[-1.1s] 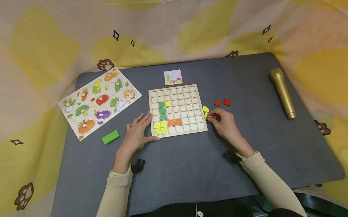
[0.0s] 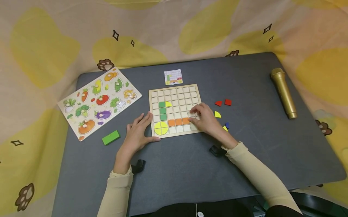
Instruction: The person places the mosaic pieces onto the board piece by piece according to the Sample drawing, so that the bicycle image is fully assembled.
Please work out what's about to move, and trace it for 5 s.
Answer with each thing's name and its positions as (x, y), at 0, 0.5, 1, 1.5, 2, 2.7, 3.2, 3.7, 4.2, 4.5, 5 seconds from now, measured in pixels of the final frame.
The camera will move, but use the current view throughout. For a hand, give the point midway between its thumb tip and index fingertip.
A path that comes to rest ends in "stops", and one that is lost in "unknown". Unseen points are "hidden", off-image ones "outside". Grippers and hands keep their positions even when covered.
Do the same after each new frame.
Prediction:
yellow quarter-circle tile: (217, 115) (217, 115) (218, 116) (202, 113) (193, 121) stops
right hand: (188, 117) (208, 114) (215, 117) (201, 114) (189, 120) (198, 113) (206, 115) (207, 119) (204, 116) (200, 115) (199, 115)

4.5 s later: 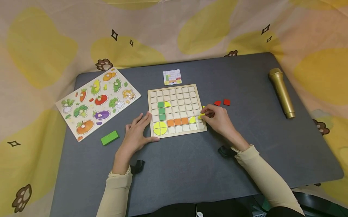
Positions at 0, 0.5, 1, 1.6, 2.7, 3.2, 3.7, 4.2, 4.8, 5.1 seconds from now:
yellow quarter-circle tile: (203, 107) (203, 107) (203, 107) (205, 109) (202, 109) (192, 125) stops
right hand: (199, 115) (198, 115) (195, 118) (203, 109) (198, 108) (189, 125) (191, 124) (197, 120) (219, 129) (219, 128)

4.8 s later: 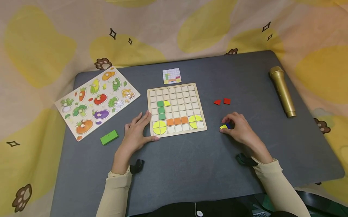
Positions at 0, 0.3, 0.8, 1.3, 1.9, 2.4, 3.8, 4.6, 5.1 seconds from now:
yellow quarter-circle tile: (223, 127) (224, 126) (210, 122) (200, 123) stops
blue semicircle tile: (228, 125) (228, 125) hidden hidden hidden hidden (178, 128) stops
right hand: (219, 128) (219, 127) (204, 123) (198, 123) (200, 121) (222, 117) (177, 130) (192, 117) (221, 101)

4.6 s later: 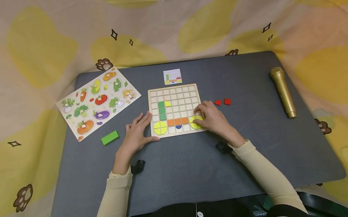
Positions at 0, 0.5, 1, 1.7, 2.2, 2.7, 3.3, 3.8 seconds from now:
red square tile: (227, 102) (227, 101) (211, 107) (198, 112) (198, 112) (198, 112) (198, 112) hidden
red triangle tile: (219, 102) (219, 102) (210, 103) (211, 103) (212, 102) (211, 103) (194, 108) (191, 114)
right hand: (193, 118) (221, 102) (208, 107) (194, 112) (204, 104) (209, 103) (193, 105) (188, 112)

